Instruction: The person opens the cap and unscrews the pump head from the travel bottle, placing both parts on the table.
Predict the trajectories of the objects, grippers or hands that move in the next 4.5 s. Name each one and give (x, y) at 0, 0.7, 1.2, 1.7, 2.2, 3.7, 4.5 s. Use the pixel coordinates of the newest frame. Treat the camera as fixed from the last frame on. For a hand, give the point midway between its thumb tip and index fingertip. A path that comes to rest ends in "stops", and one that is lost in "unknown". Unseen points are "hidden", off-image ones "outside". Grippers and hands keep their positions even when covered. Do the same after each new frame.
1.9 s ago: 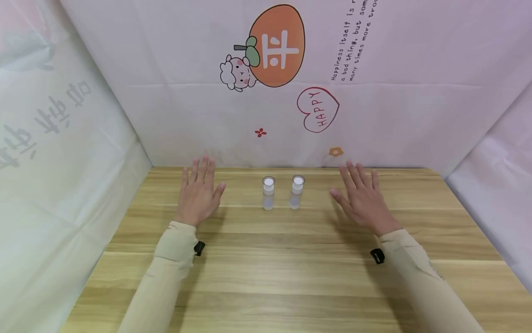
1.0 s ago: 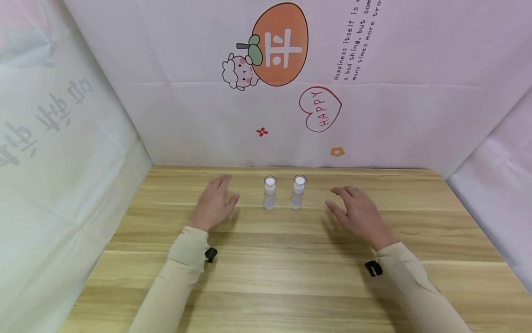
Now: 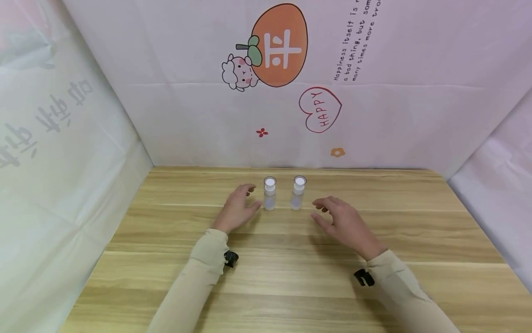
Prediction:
small clear travel bottle: (269, 200) (269, 200) (270, 199) (270, 200) (269, 199) (267, 205) (269, 211)
clear plastic cap: (270, 184) (270, 184) (270, 184) (272, 186) (274, 188) (284, 203) (288, 211)
white pump head: (270, 187) (270, 187) (270, 187) (272, 188) (273, 190) (281, 204) (286, 211)
left hand: (263, 194) (273, 195) (277, 195) (278, 196) (279, 197) (278, 207) (280, 212)
right hand: (317, 211) (310, 213) (308, 215) (307, 216) (302, 212) (294, 207) (291, 210)

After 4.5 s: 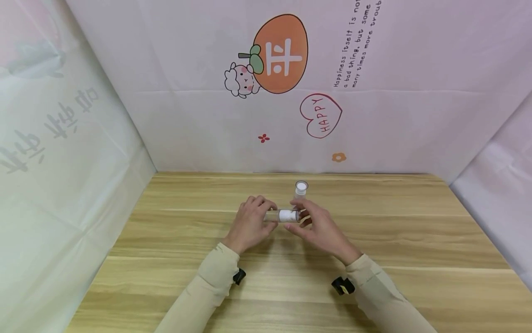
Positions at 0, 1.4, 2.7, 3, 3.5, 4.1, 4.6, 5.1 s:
small clear travel bottle: (271, 216) (274, 218) (274, 217) (274, 218) (273, 221) (274, 224) stops
left hand: (282, 217) (285, 219) (285, 218) (285, 220) (285, 223) (285, 226) (286, 228) (287, 230)
right hand: (293, 214) (298, 214) (298, 213) (298, 215) (297, 219) (297, 221) stops

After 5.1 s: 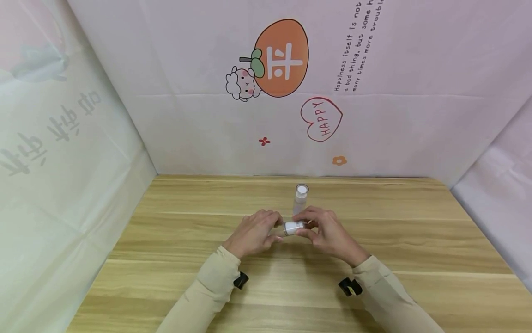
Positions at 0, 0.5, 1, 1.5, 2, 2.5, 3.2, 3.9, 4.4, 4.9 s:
clear plastic cap: (296, 227) (296, 223) (295, 223) (296, 224) (295, 219) (294, 220) (305, 216) (337, 211) (351, 210) (361, 209)
left hand: (287, 234) (287, 229) (286, 228) (287, 229) (286, 225) (285, 225) (278, 226) stops
right hand: (299, 227) (300, 224) (299, 225) (299, 224) (299, 220) (298, 220) (308, 216) (334, 211) (348, 208) (358, 206)

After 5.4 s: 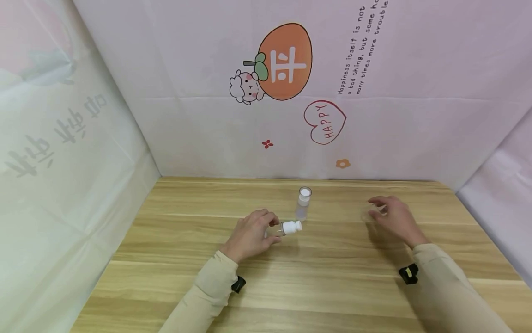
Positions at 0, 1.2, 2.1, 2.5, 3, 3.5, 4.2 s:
clear plastic cap: (372, 212) (385, 212) stops
right hand: (374, 207) (386, 208) (387, 208) (385, 207) (383, 204) (378, 200) (357, 209)

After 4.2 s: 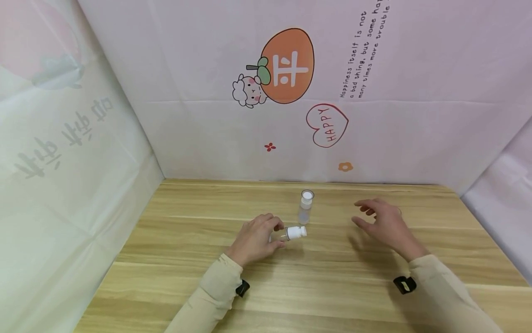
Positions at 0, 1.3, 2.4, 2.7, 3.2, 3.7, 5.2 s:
right hand: (359, 212) (324, 230) (308, 232) stops

